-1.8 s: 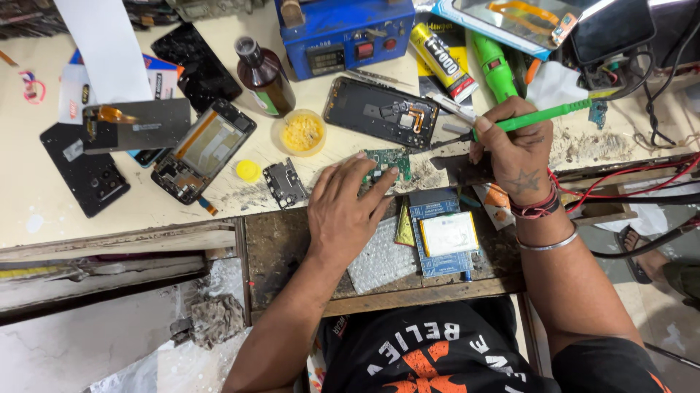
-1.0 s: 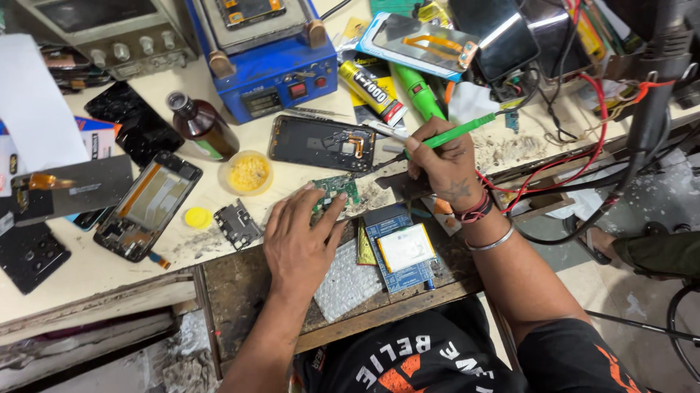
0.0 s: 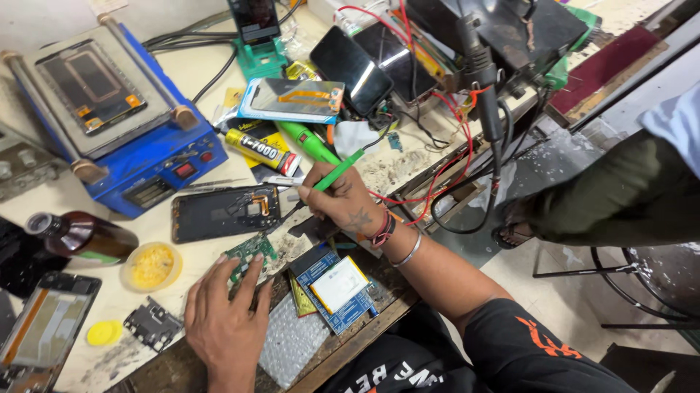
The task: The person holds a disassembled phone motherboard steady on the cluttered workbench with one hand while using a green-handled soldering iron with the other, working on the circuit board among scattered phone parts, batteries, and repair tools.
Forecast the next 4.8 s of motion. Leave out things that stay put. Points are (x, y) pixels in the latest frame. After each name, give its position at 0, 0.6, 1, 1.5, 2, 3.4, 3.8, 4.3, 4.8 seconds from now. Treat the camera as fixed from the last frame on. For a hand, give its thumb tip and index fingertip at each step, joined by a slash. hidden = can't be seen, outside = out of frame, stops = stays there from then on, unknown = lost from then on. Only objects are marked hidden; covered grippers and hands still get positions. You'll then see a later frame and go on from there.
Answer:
green-handled soldering iron: (324, 183) (329, 181) (342, 174) stops
left hand: (265, 282)/(258, 258) (268, 281)/(261, 257) (277, 280)/(269, 254) stops
right hand: (302, 192)/(309, 197) (308, 189)/(314, 194) (321, 182)/(328, 187) stops

